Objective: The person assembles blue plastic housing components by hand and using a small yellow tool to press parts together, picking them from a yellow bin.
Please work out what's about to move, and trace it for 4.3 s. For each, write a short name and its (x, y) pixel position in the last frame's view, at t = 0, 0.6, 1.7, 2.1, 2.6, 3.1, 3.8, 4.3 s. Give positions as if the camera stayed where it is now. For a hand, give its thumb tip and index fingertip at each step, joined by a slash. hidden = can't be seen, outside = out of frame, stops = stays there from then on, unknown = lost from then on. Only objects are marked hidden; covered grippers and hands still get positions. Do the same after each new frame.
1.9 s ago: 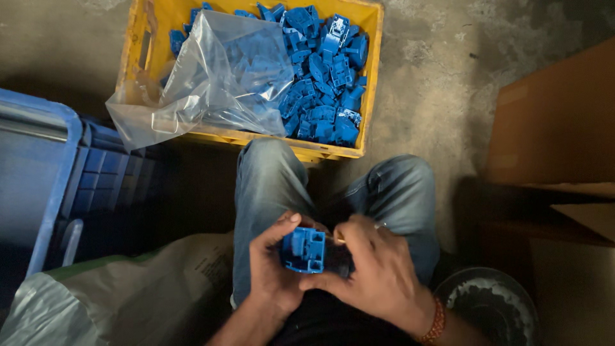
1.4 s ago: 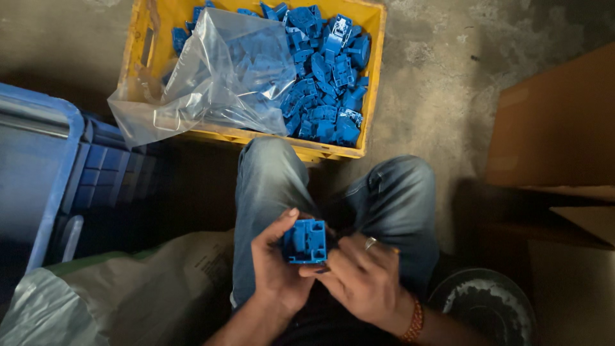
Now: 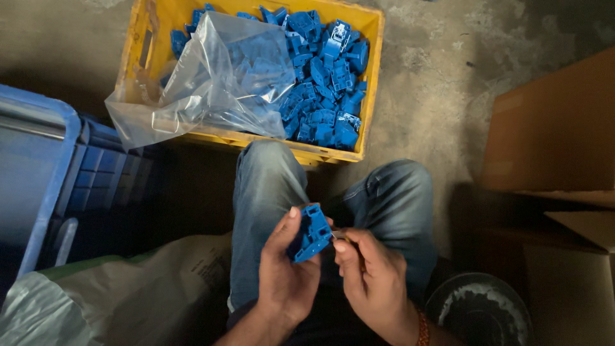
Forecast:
blue plastic housing: (311, 233) (312, 234) (320, 222) (295, 235) (306, 239) (308, 238) (305, 234) (303, 244)
yellow utility knife: (344, 236) hidden (362, 262) (352, 263) (337, 264) (340, 265) (356, 299) (357, 241)
left hand: (290, 212)/(312, 210) (291, 214)/(313, 213) (308, 240)/(302, 192) (289, 219)/(298, 204) (303, 228)/(307, 206) (304, 231)/(304, 204) (300, 228)/(300, 200) (289, 214)/(313, 213)
right hand: (339, 241)/(339, 234) (338, 273)/(334, 283) (344, 247)/(339, 239) (336, 260)/(331, 253) (297, 280)/(324, 261) (302, 277)/(335, 264) (318, 268)/(332, 263) (360, 242)/(349, 234)

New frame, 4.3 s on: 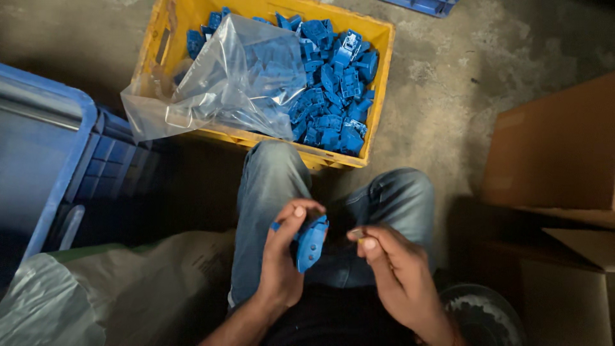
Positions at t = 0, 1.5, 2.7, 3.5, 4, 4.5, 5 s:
blue plastic housing: (310, 241) (317, 278) (315, 274) (314, 261) (311, 250) (318, 243) (316, 256)
yellow utility knife: (362, 240) (356, 260) (356, 264) (373, 289) (368, 256) (342, 260) (343, 265)
left hand: (298, 212)/(320, 213) (328, 222)/(337, 264) (325, 218)/(334, 261) (303, 206)/(332, 239) (297, 217)/(323, 217) (307, 209)/(333, 217) (317, 213)/(336, 241)
right hand: (365, 241)/(355, 233) (326, 295)/(357, 260) (328, 287)/(354, 259) (337, 254)/(345, 248) (354, 259)/(350, 247) (303, 298)/(339, 259) (307, 290)/(347, 259)

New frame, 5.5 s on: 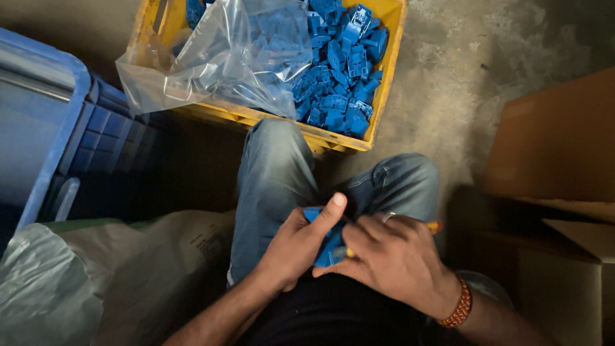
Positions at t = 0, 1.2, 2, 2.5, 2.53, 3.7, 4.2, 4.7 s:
blue plastic housing: (329, 242) (324, 223) (383, 247) (407, 212) (401, 211) (344, 184) (350, 189) (344, 188)
yellow utility knife: (356, 251) (389, 268) (460, 230) (455, 238) (450, 241) (400, 198) (410, 204) (405, 193)
left hand: (337, 198)/(335, 240) (303, 171)/(356, 211) (365, 185)/(407, 204) (393, 205)/(402, 166) (388, 194)/(397, 162) (338, 132)/(344, 149) (349, 133)/(340, 167) (340, 128)/(342, 153)
right hand: (322, 275)/(359, 245) (357, 241)/(362, 234) (413, 238)/(410, 220) (423, 206)/(424, 214) (420, 208)/(420, 215) (408, 199)/(387, 196) (372, 228)/(407, 197) (408, 200)/(402, 184)

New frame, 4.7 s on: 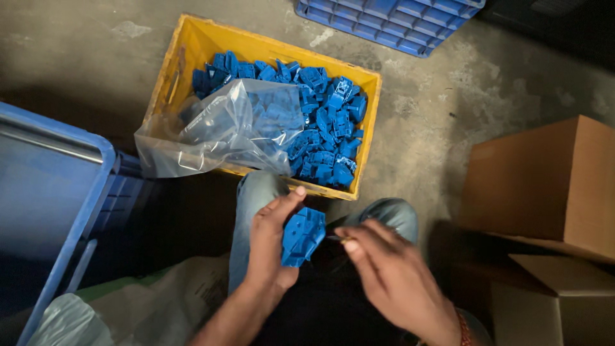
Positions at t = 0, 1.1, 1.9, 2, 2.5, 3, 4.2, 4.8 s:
blue plastic housing: (303, 236) (308, 228) (319, 234) (319, 235) (315, 236) (316, 236) (310, 225) (334, 213)
yellow utility knife: (344, 239) (356, 245) (340, 233) (340, 233) (347, 230) (347, 232) (351, 243) (372, 226)
left hand: (297, 191)/(299, 209) (304, 201)/(335, 202) (315, 206)/(340, 205) (314, 206)/(340, 207) (304, 204)/(334, 205) (307, 203)/(337, 204) (293, 191)/(336, 195) (305, 200)/(331, 189)
right hand: (345, 246)/(343, 232) (358, 253)/(351, 235) (342, 244)/(342, 230) (341, 242)/(343, 231) (346, 240)/(350, 223) (350, 243)/(354, 227) (342, 252)/(342, 250) (345, 220)/(343, 220)

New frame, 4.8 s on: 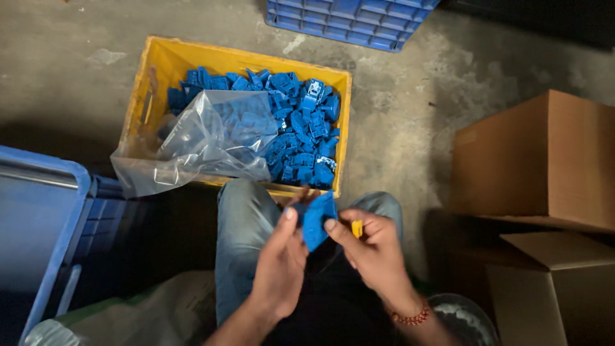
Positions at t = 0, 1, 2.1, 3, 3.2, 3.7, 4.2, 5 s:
blue plastic housing: (317, 220) (305, 232) (304, 243) (305, 244) (306, 245) (306, 243) (308, 249) (304, 249)
yellow utility knife: (357, 229) (356, 235) (333, 231) (324, 256) (328, 253) (318, 268) (330, 261) (333, 247)
left hand: (286, 210)/(313, 197) (281, 203)/(310, 202) (293, 210)/(311, 210) (289, 211)/(317, 215) (290, 212)/(315, 215) (290, 207)/(318, 215) (296, 211)/(319, 221) (292, 211)/(319, 222)
right hand: (329, 226)/(328, 225) (331, 242)/(326, 238) (332, 240)/(331, 226) (290, 278)/(321, 256) (289, 281)/(326, 254) (288, 276)/(322, 261) (292, 279)/(329, 253) (293, 278)/(331, 251)

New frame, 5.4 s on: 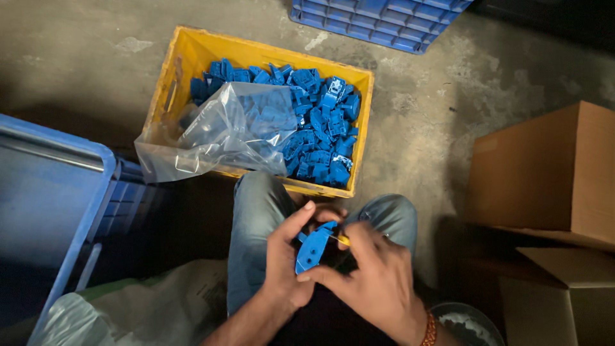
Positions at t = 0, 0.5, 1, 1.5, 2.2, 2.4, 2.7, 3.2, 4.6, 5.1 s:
blue plastic housing: (313, 247) (314, 248) (315, 249) (314, 239) (317, 235) stops
yellow utility knife: (344, 240) (347, 239) (344, 238) (326, 271) (326, 257) (334, 248) (325, 257) (334, 248) (365, 254) (360, 248)
left hand: (305, 208)/(328, 219) (306, 209)/(331, 220) (304, 209)/(330, 218) (300, 201)/(324, 208) (302, 200)/(325, 206) (302, 201)/(325, 207) (301, 199)/(326, 208) (298, 196)/(327, 208) (310, 198)/(329, 210) (300, 195)/(325, 208)
right hand: (303, 273)/(344, 249) (311, 271)/(352, 245) (309, 277)/(347, 240) (303, 279)/(328, 263) (312, 263)/(327, 249) (315, 260)/(329, 247) (318, 261)/(327, 251) (323, 254)/(331, 249) (338, 246)/(347, 241) (331, 249)/(330, 243)

